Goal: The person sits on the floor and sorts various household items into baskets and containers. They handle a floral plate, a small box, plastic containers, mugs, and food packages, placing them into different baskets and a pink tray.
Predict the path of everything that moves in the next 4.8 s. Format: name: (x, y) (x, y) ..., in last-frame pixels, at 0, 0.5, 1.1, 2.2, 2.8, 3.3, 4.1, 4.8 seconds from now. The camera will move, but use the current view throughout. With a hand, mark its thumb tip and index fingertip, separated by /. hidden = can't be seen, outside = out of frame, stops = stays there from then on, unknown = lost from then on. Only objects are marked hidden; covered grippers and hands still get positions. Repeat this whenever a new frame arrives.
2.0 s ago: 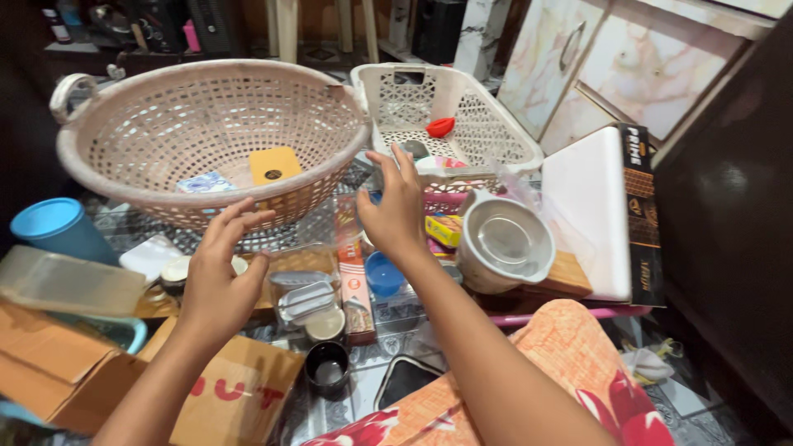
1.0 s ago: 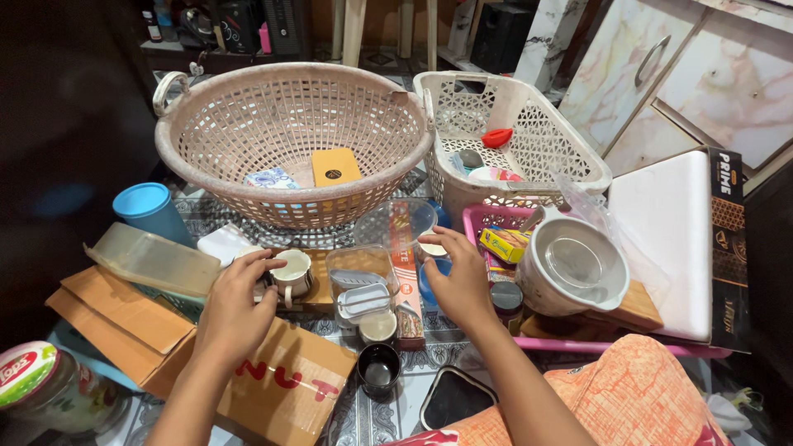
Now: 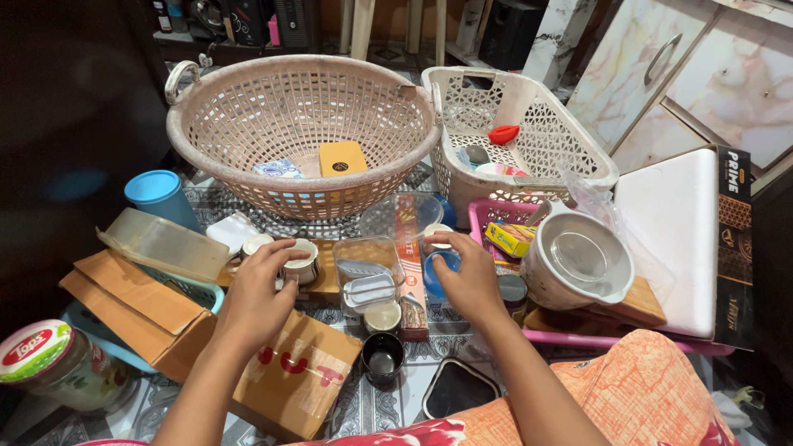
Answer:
clear round plastic jar: (577, 258) (577, 258) (577, 258) (577, 258) (577, 258) (574, 243) (368, 264) (295, 249)
left hand: (290, 282)/(304, 256) (293, 283)/(306, 259) (301, 281)/(313, 259) (298, 279)/(312, 259) (298, 269)/(286, 222) (300, 270)/(281, 217) (367, 303)/(348, 229) (323, 275)/(257, 225)
right hand: (436, 259)/(431, 239) (442, 260)/(438, 239) (479, 256)/(468, 229) (433, 279)/(429, 258) (527, 224)/(536, 208) (556, 234)/(571, 226) (376, 299)/(362, 289) (409, 282)/(403, 247)

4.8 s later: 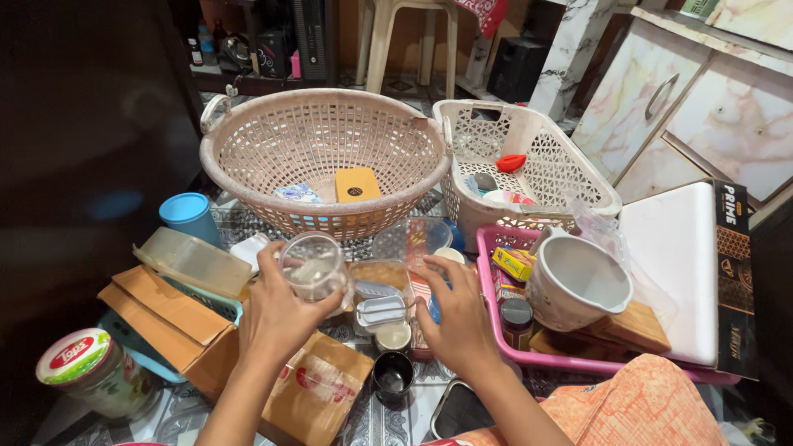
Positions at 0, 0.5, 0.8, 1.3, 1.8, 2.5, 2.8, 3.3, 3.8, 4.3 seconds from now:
clear round plastic jar: (315, 269) (301, 291) (300, 301) (294, 341) stops
white floral plastic mug: (576, 284) (576, 284) (576, 284) (576, 284) (576, 284) (576, 284) (576, 284) (583, 284) (568, 224) (522, 153)
left hand: (340, 294)/(280, 246) (321, 317)/(288, 307) (322, 323)/(291, 320) (314, 348)/(288, 340) (383, 289)/(375, 284) (455, 297)/(461, 285) (488, 294)/(494, 257) (531, 302)/(544, 258) (528, 254)/(518, 234) (500, 178)/(480, 176)
right hand: (421, 303)/(415, 269) (426, 321)/(426, 285) (429, 322)/(428, 289) (435, 319)/(433, 291) (456, 285)/(459, 269) (478, 271)/(468, 263) (496, 256)/(489, 240) (619, 278)/(627, 263) (625, 244)/(618, 227) (577, 204)/(587, 182)

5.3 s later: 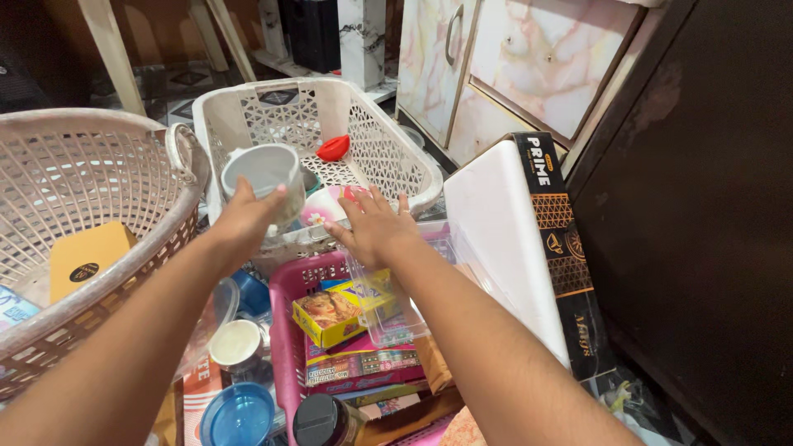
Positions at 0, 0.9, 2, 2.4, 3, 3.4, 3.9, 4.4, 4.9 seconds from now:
white floral plastic mug: (264, 181) (246, 154) stops
clear hinged plastic box: (409, 285) (409, 285) (421, 298) (382, 319) outside (43, 429) outside outside outside
left hand: (284, 185)/(254, 176) (261, 328)/(253, 273) outside/(225, 387) outside/(172, 405) (46, 432)/(77, 390) outside outside outside/(128, 398) outside/(113, 438)
right hand: (328, 226)/(345, 194) (339, 284)/(338, 233) (387, 369)/(379, 306) (395, 344)/(367, 304) outside outside/(224, 344) (201, 436)/(247, 337) outside/(206, 360) outside/(251, 340)

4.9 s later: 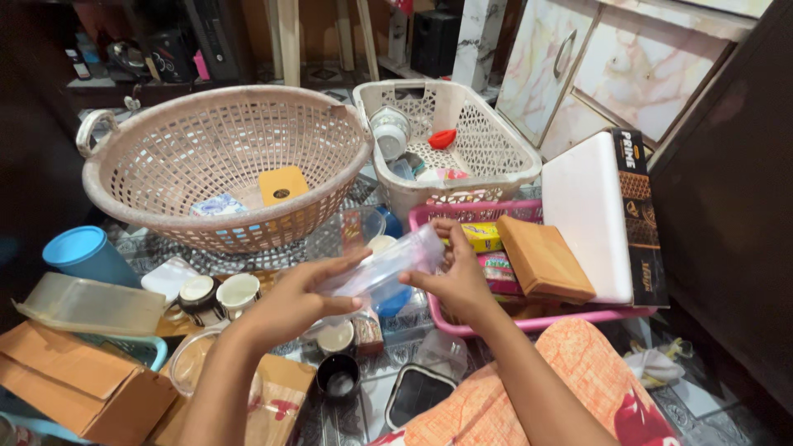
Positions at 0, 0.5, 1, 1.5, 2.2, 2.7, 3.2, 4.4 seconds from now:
clear hinged plastic box: (384, 269) (319, 260) (306, 278) (311, 272) (310, 289) (314, 280) (317, 272) (319, 249)
left hand: (361, 306)/(368, 254) (247, 246)/(254, 229) (229, 249)/(241, 245) (240, 258)/(251, 246) (278, 271)/(278, 264) (279, 273)/(280, 257) (283, 280)/(269, 247) (257, 271)/(245, 244)
right hand: (403, 279)/(427, 231) (359, 232)/(355, 202) (344, 246)/(342, 235) (348, 253)/(359, 210) (328, 264)/(334, 236) (356, 241)/(354, 238) (367, 240)/(365, 239) (372, 265)/(383, 218)

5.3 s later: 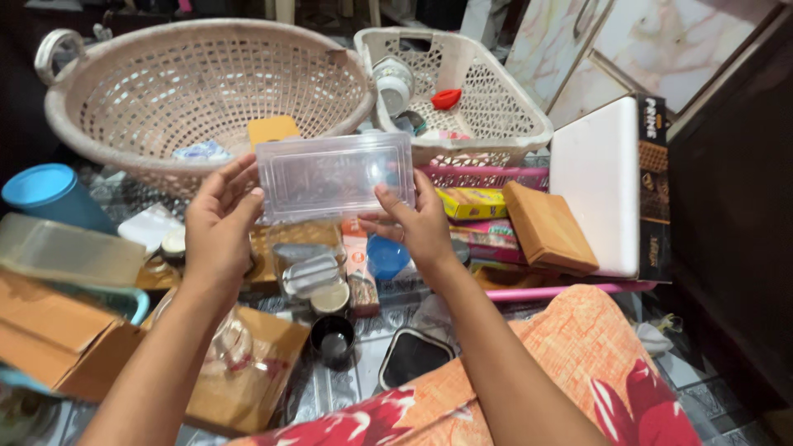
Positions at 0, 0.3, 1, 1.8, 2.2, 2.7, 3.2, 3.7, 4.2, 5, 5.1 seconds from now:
clear hinged plastic box: (335, 176) (422, 113) (462, 118) (441, 121) (453, 130) stops
small green-label jar with black lid: (460, 254) (460, 254) (460, 254) (460, 254) (460, 254) (460, 254) (460, 254) (458, 208) (410, 198) (465, 191) (478, 185)
left hand: (260, 193)/(254, 158) (341, 158)/(328, 111) (412, 158)/(404, 134) (404, 159)/(403, 131) (379, 190)/(388, 173) (322, 225)/(337, 208) (324, 224)/(341, 204) (341, 225)/(357, 205) (408, 226)/(395, 187) (458, 213)/(448, 177) (468, 198)/(461, 168)
right hand: (383, 191)/(388, 174) (461, 136)/(451, 133) (467, 117)/(506, 116) (444, 129)/(451, 116) (434, 167)/(432, 147) (454, 201)/(448, 185) (452, 271)/(449, 239) (475, 186)/(497, 160) (438, 201)/(462, 168) (460, 187)/(483, 160) (476, 178)/(501, 157)

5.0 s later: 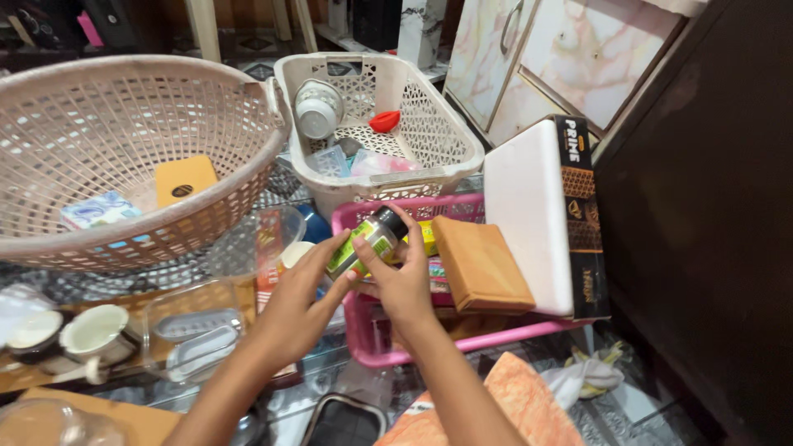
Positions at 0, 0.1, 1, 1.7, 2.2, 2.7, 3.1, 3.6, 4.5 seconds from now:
small green-label jar with black lid: (367, 243) (382, 235) (412, 177) (340, 161) (311, 154) stops
small yellow carton: (424, 239) (424, 239) (424, 239) (424, 239) (424, 239) (424, 239) (424, 239) (384, 247) (237, 309)
left hand: (352, 274)/(344, 232) (363, 256)/(358, 220) (339, 193)/(320, 171) (347, 193)/(326, 167) (346, 195)/(327, 170) (308, 228)/(316, 189) (282, 282)/(291, 253) (200, 292)/(214, 260) (173, 299)/(178, 268)
right hand: (356, 243)/(386, 206) (375, 230)/(406, 201) (399, 171)/(431, 169) (347, 143)/(369, 138) (361, 143)/(366, 130) (341, 184)/(348, 179) (354, 234)/(353, 213) (364, 280)/(378, 230) (296, 300)/(278, 296)

